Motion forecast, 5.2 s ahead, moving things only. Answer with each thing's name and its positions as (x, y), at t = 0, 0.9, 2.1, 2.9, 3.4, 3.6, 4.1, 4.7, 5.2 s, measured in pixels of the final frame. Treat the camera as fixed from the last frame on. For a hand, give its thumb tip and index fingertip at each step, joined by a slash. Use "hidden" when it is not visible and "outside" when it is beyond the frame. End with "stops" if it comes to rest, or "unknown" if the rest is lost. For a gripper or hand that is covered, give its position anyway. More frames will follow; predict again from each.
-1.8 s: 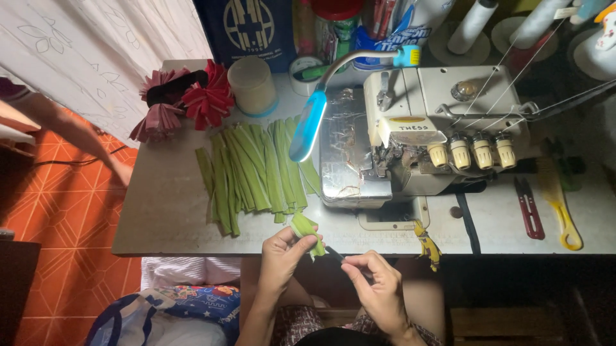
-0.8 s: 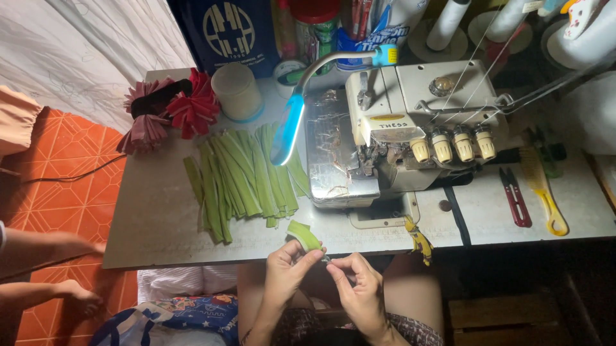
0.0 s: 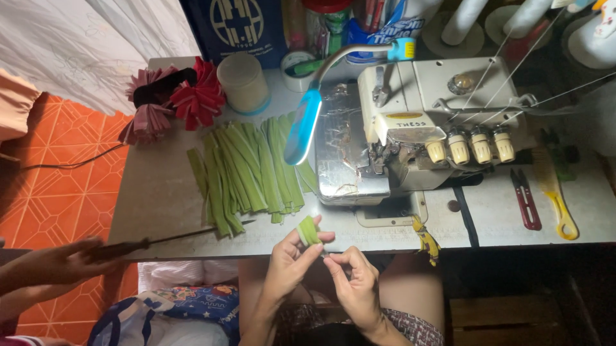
green fabric tube: (309, 233) (283, 218) (299, 229) (296, 244) (301, 252) (298, 265) (299, 257) (303, 250) (265, 258)
thin metal tweezers: (327, 254) (311, 257) hidden hidden hidden hidden hidden hidden (295, 269)
left hand: (324, 248)/(327, 230) (305, 238)/(299, 213) (298, 247)/(326, 253) (294, 261)/(300, 225) (307, 254)/(317, 241) (286, 237)/(307, 230) (294, 246)/(304, 234) (309, 251)/(313, 240) (260, 254)/(267, 240)
right hand: (328, 261)/(332, 265) (316, 262)/(321, 269) (314, 271)/(307, 268) (314, 276)/(309, 289) (313, 273)/(310, 278) (311, 279)/(306, 265) (307, 273)/(308, 289) (311, 271)/(310, 287) (314, 285)/(307, 279)

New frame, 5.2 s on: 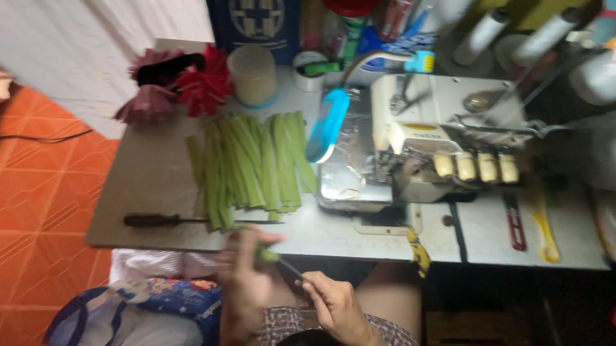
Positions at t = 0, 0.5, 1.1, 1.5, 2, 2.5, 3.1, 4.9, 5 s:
green fabric tube: (264, 255) (282, 257) (309, 262) (317, 253) (202, 264) (208, 265) (172, 178) (180, 153) (180, 153)
thin metal tweezers: (292, 269) (518, 201) (467, 190) hidden hidden hidden hidden hidden hidden
long black-handled screwdriver: (200, 221) (200, 221) (200, 221) (200, 221) (200, 221) (200, 221) (200, 221) (359, 281) (348, 273)
left hand: (258, 250)/(268, 237) (275, 246)/(280, 239) (301, 257)/(298, 247) (319, 250)/(314, 254) (216, 233)/(209, 233) (181, 216)/(178, 220) (167, 145)/(158, 139) (212, 174)/(202, 181) (225, 172)/(206, 179)
right hand: (310, 287)/(303, 279) (505, 204)/(512, 198) (471, 198)/(486, 197) (321, 257)/(323, 264) (298, 309)/(296, 299) (264, 299)/(263, 316) (193, 210)/(192, 222) (351, 282)/(340, 289) unknown

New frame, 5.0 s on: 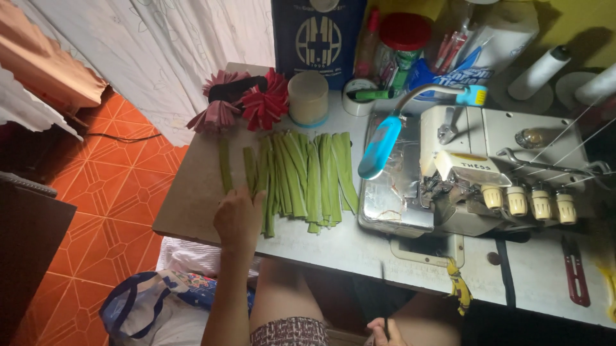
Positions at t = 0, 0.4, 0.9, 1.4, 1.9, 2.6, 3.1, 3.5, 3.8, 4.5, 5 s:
long black-handled screwdriver: (373, 313) (342, 285) (345, 288) (345, 284) (350, 290) (355, 292) (360, 308) (342, 293) (359, 299) (343, 294) (347, 300)
green fabric tube: hidden (267, 202) (305, 211) (306, 215) (309, 220) (324, 225) (334, 236) (320, 228) (344, 227) (312, 212) (329, 219)
left hand: (264, 193)/(246, 198) (270, 199)/(274, 208) (317, 228)/(320, 207) (328, 231)/(324, 229) (324, 241)/(328, 248) (341, 247)/(339, 222) (337, 245)/(352, 260) (308, 209)/(343, 219) (351, 250)/(376, 284) (301, 220)/(326, 237) (331, 239)/(355, 260)

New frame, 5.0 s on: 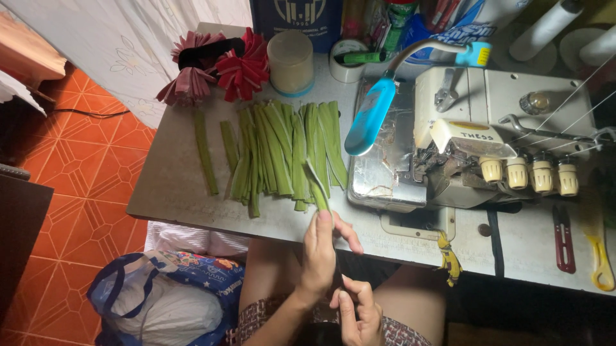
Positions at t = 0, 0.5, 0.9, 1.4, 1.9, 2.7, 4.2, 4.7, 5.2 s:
long black-handled screwdriver: (339, 273) (330, 266) (339, 284) (325, 273) (309, 280) (303, 299) (308, 262) (321, 265) (322, 265)
green fabric tube: (319, 192) (303, 191) (324, 204) (275, 216) (289, 268) (194, 159) (207, 160) stops
green fabric tube: hidden hidden hidden hidden hidden hidden (258, 190) (272, 203) (278, 207)
left hand: (320, 213)/(346, 233) (300, 188)/(327, 190) (335, 230)/(351, 248) (256, 183)/(270, 183) (285, 246)/(294, 253) (175, 118)/(164, 111) (268, 211)/(266, 196) (287, 216)/(284, 205) (294, 222)/(287, 228)
right hand: (343, 295)/(340, 283) (341, 300)/(334, 287) (340, 297)/(340, 288) (341, 304)/(339, 293) (306, 291)/(304, 297) (325, 322)/(318, 323) (335, 304)/(325, 293) (349, 307)/(339, 286) (351, 307)/(342, 287)

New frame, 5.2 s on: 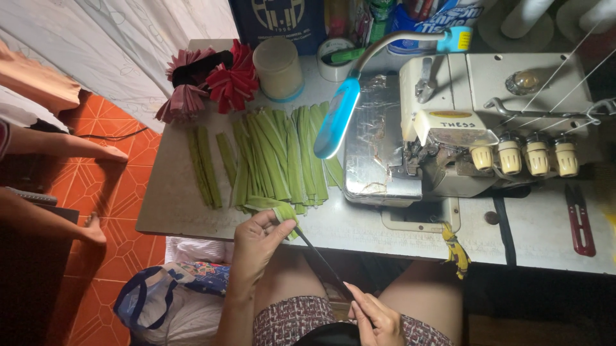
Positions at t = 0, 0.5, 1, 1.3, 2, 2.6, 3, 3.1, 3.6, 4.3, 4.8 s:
long black-handled screwdriver: (325, 262) (327, 265) (329, 267) (344, 268) (353, 271) (348, 277) (346, 280) (348, 282) (349, 283) (340, 280) (332, 282)
green fabric tube: (275, 209) (287, 211) (297, 218) (317, 214) (328, 209) (316, 208) (316, 223) (320, 222) (324, 229) (307, 229) (270, 240)
left hand: (292, 222)/(286, 229) (299, 225)/(297, 216) (297, 218)/(300, 223) (323, 227)/(324, 233) (328, 223)/(349, 222) (317, 215)/(337, 224) (330, 239)/(348, 252) (335, 246)/(351, 258) (333, 239)/(347, 264) (303, 220)/(322, 223) (249, 221)/(273, 220)
right hand: (356, 302)/(347, 283) (356, 303)/(346, 284) (357, 304)/(347, 284) (368, 305)/(358, 287) (371, 304)/(367, 284) (365, 307)/(357, 289) (359, 306)/(355, 287) (359, 306)/(355, 287) (358, 302)/(354, 284) (355, 299)/(350, 295) (359, 309)/(361, 308)

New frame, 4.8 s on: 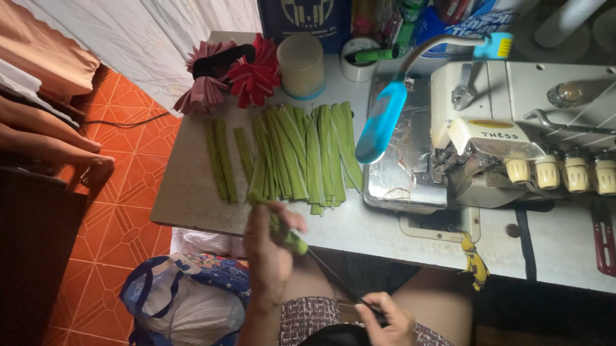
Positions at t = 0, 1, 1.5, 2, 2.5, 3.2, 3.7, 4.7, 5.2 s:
long black-handled screwdriver: (337, 278) (284, 267) (318, 238) (295, 291) (324, 284) (323, 271) (328, 270) (354, 276) (351, 276)
green fabric tube: (281, 231) (276, 281) (283, 250) (192, 213) (212, 171) (216, 148) stops
green fabric tube: (244, 155) (244, 155) (244, 155) (244, 155) (244, 155) (244, 155) (257, 166) (303, 196) (300, 198)
left hand: (260, 210)/(284, 212) (279, 252)/(290, 262) (293, 254)/(311, 241) (182, 202)/(209, 206) (211, 138)/(212, 145) (252, 166)/(235, 167) (251, 156)/(248, 148) (323, 216)/(322, 199) (325, 218)/(320, 207)
right hand: (362, 306)/(364, 305) (294, 288)/(305, 300) (296, 260)/(298, 264) (301, 317)/(306, 331) (335, 309)/(336, 320) (337, 300)/(339, 309) (342, 298)/(347, 311) (373, 317)/(366, 295) (373, 320)/(363, 298)

